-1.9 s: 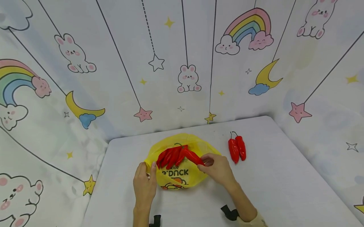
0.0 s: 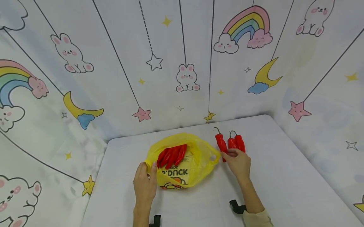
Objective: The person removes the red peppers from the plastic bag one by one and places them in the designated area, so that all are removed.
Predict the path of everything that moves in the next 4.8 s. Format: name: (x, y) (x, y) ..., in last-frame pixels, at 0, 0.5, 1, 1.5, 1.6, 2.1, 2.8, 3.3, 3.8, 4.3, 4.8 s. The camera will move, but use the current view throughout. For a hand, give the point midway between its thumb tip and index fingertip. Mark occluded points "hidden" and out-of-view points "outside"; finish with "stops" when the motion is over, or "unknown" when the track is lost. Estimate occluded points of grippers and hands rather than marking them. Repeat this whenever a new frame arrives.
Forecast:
red chili pepper: (222, 145) (225, 148) (226, 151) (225, 153) stops
right hand: (226, 152) (231, 154) (233, 157) (236, 159) (236, 158) (237, 154) (221, 149) (210, 148) (197, 151) (191, 152) (188, 150)

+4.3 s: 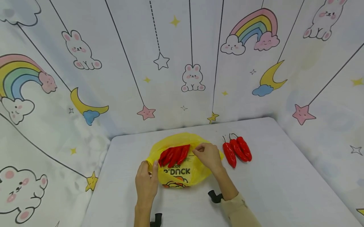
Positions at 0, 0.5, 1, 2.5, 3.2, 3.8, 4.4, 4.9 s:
red chili pepper: (184, 154) (184, 154) (184, 154) (183, 156) (185, 156) (189, 155) (192, 155) (197, 158)
right hand: (195, 151) (192, 149) (189, 154) (185, 157) (187, 157) (191, 156) (194, 156) (199, 160)

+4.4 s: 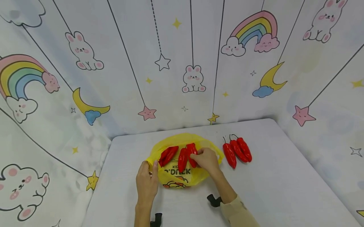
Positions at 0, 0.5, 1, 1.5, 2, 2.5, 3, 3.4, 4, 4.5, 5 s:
red chili pepper: (192, 155) (197, 158) (201, 161) (208, 165) (214, 164) (222, 158) (224, 156) (224, 154) (224, 154) (227, 154) (228, 155)
right hand: (195, 157) (199, 161) (204, 163) (211, 168) (217, 166) (226, 160) (228, 158) (227, 156) (228, 158) (231, 159) (233, 160)

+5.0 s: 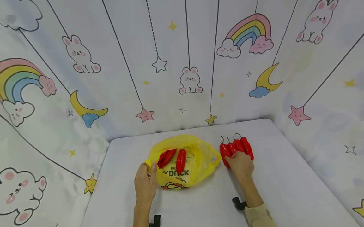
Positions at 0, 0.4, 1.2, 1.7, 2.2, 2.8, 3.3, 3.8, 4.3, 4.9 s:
right hand: (230, 160) (231, 157) (223, 149) (214, 146) (203, 145) (192, 152) (188, 157) (186, 158) (182, 162) (182, 164)

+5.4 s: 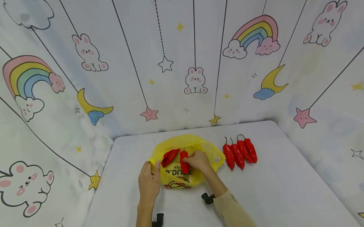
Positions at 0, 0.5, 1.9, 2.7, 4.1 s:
red chili pepper: (185, 162) (188, 163) (195, 167) (204, 169) (225, 170)
right hand: (187, 162) (189, 161) (195, 165) (205, 167) (228, 167)

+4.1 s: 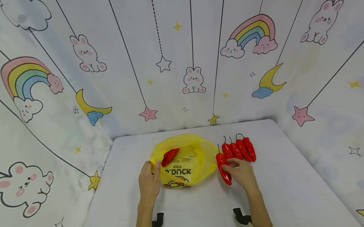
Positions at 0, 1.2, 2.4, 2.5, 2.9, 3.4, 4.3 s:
red chili pepper: (224, 168) (240, 167) (253, 169) (254, 169) (257, 171) (261, 174) (262, 174)
right hand: (226, 165) (244, 164) (258, 165) (258, 166) (261, 167) (265, 169) (264, 168)

